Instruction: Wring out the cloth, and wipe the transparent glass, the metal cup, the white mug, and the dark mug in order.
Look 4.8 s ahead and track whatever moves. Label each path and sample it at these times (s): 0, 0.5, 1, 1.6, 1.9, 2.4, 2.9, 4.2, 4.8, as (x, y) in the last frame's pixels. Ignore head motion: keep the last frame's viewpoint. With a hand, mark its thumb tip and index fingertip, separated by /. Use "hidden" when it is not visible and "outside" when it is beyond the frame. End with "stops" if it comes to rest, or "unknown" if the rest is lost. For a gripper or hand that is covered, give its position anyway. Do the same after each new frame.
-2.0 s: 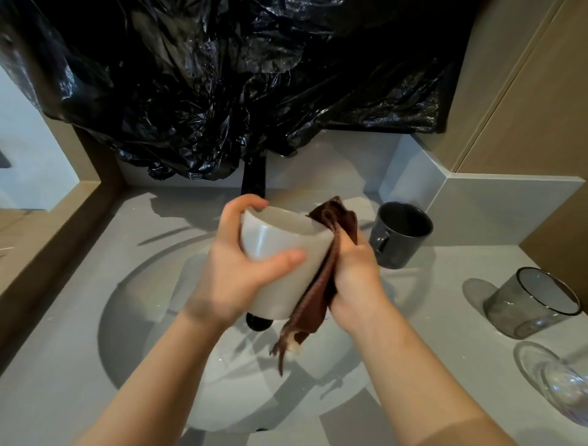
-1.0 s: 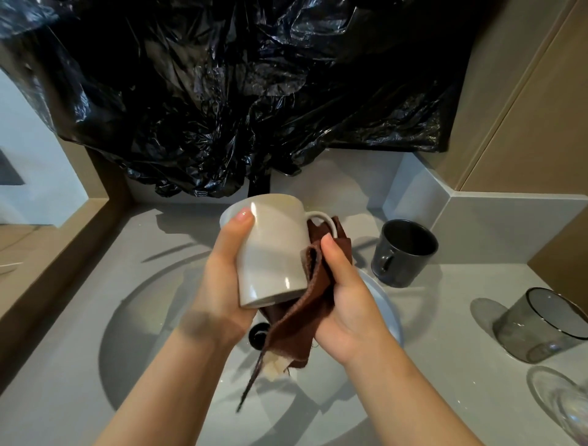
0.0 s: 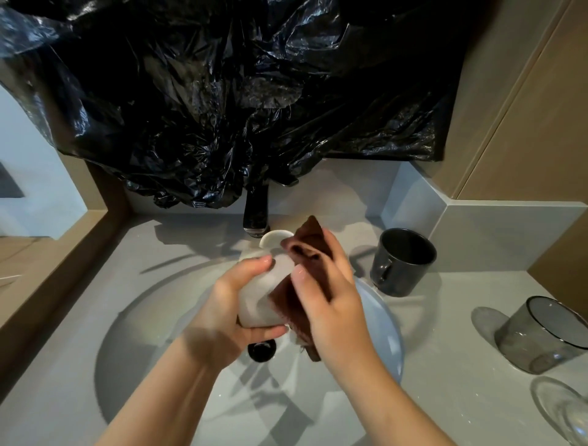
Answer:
white ceramic mug: (266, 292) (268, 270) (269, 263) (281, 293) (288, 298) (279, 300) (280, 290) (272, 289) (274, 293)
brown cloth: (301, 280) (298, 312) (304, 301) (322, 301) (328, 295) (335, 283) (318, 314) (290, 326) (290, 342)
left hand: (281, 267)/(292, 262) (269, 255)/(277, 248) (286, 256)/(273, 229) (292, 296)/(301, 236) (303, 285)/(286, 221) (299, 292)/(283, 261) (284, 267)/(288, 269) (267, 268)/(280, 275) (275, 267)/(287, 276)
right hand: (293, 269)/(286, 236) (300, 273)/(295, 255) (317, 238)/(292, 246) (309, 249)/(309, 245) (316, 241)/(323, 236) (350, 220)/(343, 225) (299, 259)/(300, 252) (268, 313)/(290, 325) (269, 351)/(275, 312)

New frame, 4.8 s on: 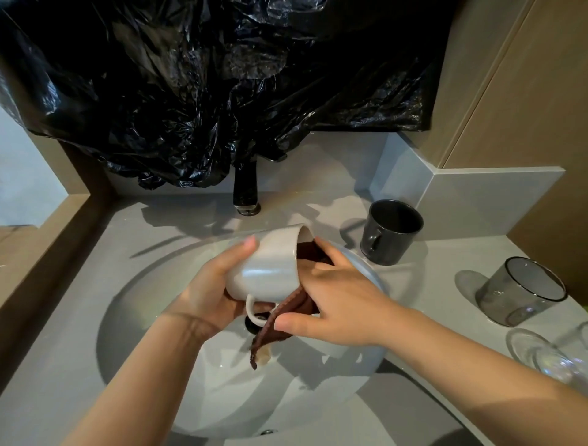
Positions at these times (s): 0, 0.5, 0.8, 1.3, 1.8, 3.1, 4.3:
white ceramic mug: (268, 267) (271, 266) (270, 260) (286, 254) (280, 280) (289, 277) (295, 274)
brown cloth: (287, 311) (273, 326) (286, 308) (297, 320) (303, 345) (306, 335) (313, 332)
left hand: (268, 241)/(280, 250) (258, 232)/(275, 242) (266, 242)/(267, 229) (269, 218)/(288, 230) (264, 235)/(286, 252) (272, 242)/(284, 244) (275, 251)/(286, 228)
right hand: (267, 320)/(270, 285) (245, 309)/(258, 308) (255, 276)/(254, 262) (264, 279)/(275, 277) (262, 318)/(272, 317) (283, 292)/(281, 285) (283, 290)/(279, 268)

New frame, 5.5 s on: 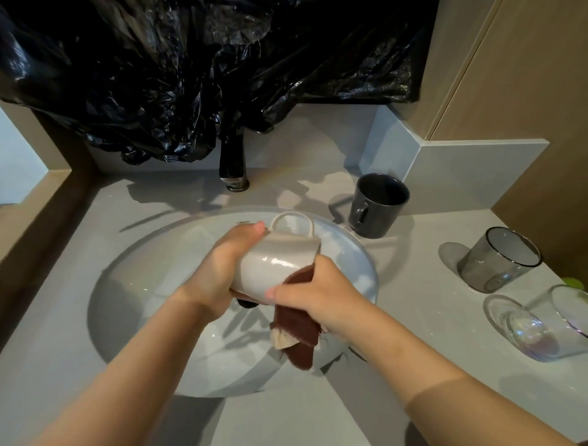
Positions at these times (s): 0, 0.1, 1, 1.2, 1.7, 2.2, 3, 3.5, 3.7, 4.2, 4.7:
white ceramic mug: (274, 265) (269, 265) (253, 276) (249, 280) (257, 265) (267, 258) (273, 252) (283, 233) (276, 205) (304, 224) (296, 218)
brown cloth: (297, 322) (298, 325) (277, 316) (287, 284) (291, 313) (310, 294) (318, 251) (303, 260) (280, 242) (308, 288) (299, 290)
left hand: (271, 227)/(278, 233) (260, 227)/(275, 244) (249, 240)/(267, 264) (245, 245)/(264, 263) (243, 228)/(265, 246) (262, 232)/(262, 235) (251, 213)/(244, 232) (264, 211)/(259, 238) (276, 212)/(291, 233) (260, 206)/(248, 249) (265, 216)/(271, 246)
right hand: (263, 288)/(268, 268) (259, 295)/(265, 276) (246, 359)/(267, 314) (243, 326)/(264, 305) (241, 310)/(252, 288) (272, 278)/(272, 255) (296, 253)/(300, 227) (310, 200)/(321, 180) (282, 235)/(295, 190) (335, 216)/(312, 231) (327, 220)/(278, 243)

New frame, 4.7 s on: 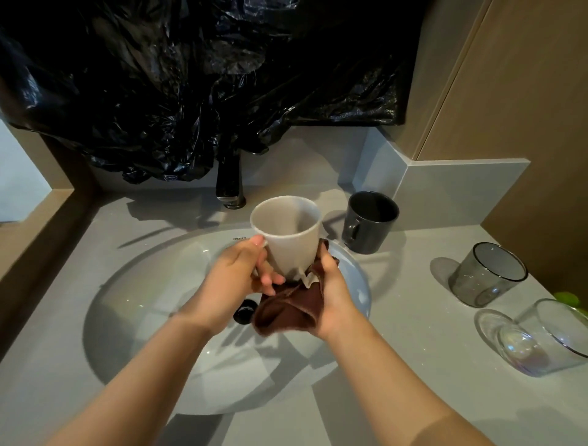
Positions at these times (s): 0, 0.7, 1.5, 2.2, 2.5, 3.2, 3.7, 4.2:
white ceramic mug: (288, 235) (363, 250) (439, 271) (429, 271) stops
brown cloth: (292, 305) (424, 299) (512, 331) (468, 255) (447, 251) (360, 265) (285, 314) (285, 326)
dark gray mug: (369, 222) (369, 222) (369, 222) (369, 222) (369, 221) (286, 239) (206, 277) (212, 273)
left hand: (259, 233)/(264, 263) (329, 241)/(339, 276) (409, 269)/(419, 294) (357, 214)/(349, 209) (355, 217)/(358, 231) (260, 231)/(262, 252) (204, 284)/(196, 301) (168, 329)/(181, 315)
right hand: (318, 237)/(271, 259) (414, 267)/(419, 256) (502, 300)/(513, 287) (461, 223)/(467, 209) (439, 220)/(444, 207) (346, 239)/(349, 229) (274, 292)/(271, 283) (275, 308)/(271, 293)

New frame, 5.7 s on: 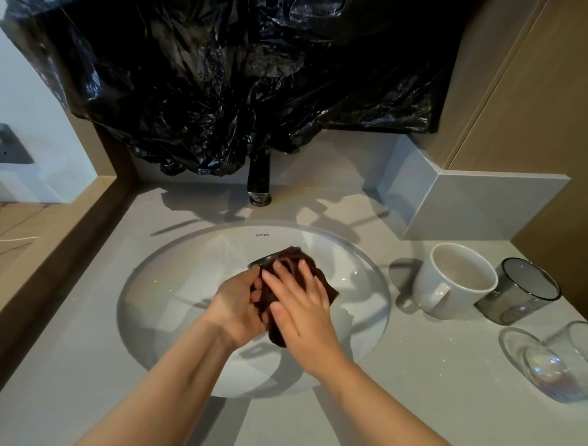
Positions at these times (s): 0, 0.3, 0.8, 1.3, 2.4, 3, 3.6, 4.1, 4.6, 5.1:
brown cloth: (292, 280) (293, 274) (287, 258) (283, 252) (291, 260) (299, 265) (352, 277) (318, 291) (287, 262) (288, 274)
dark gray mug: (265, 265) (260, 256) (260, 251) hidden (275, 233) (285, 233) (302, 246) (294, 243) (246, 233) (269, 229)
left hand: (259, 270)/(267, 281) (262, 257)/(262, 274) (257, 246)/(253, 267) (258, 230)/(249, 253) (274, 237)/(258, 264) (277, 228)/(276, 257) (270, 221)/(253, 252) (267, 210)/(261, 240) (260, 215)/(256, 216) (253, 196)/(252, 209)
right hand: (269, 300)/(261, 263) (278, 290)/(260, 263) (283, 266)/(275, 234) (286, 231)/(276, 197) (278, 258)/(292, 213) (320, 211)/(318, 202) (334, 192)/(285, 221) (339, 212)/(299, 245) (287, 220)/(326, 198) (318, 211)/(302, 219)

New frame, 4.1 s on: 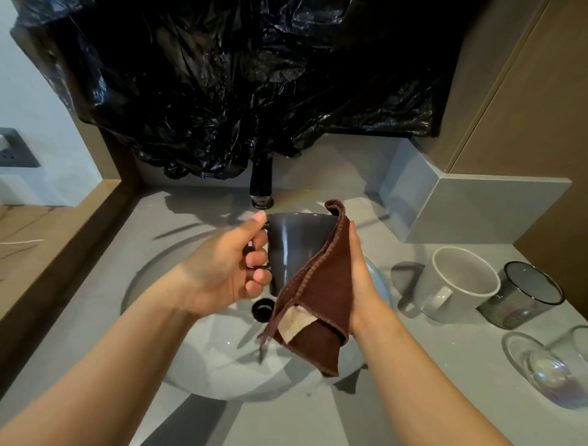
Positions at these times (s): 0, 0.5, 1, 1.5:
brown cloth: (320, 294) (289, 266) (290, 278) (306, 280)
dark gray mug: (296, 246) (248, 237) (272, 233) (291, 234)
left hand: (269, 214)/(263, 244) (262, 219)/(258, 220) (256, 200)/(254, 213) (263, 197)/(265, 204)
right hand: (341, 216)/(301, 249) (289, 224)/(327, 202) (320, 215)/(303, 222) (333, 221)/(303, 225)

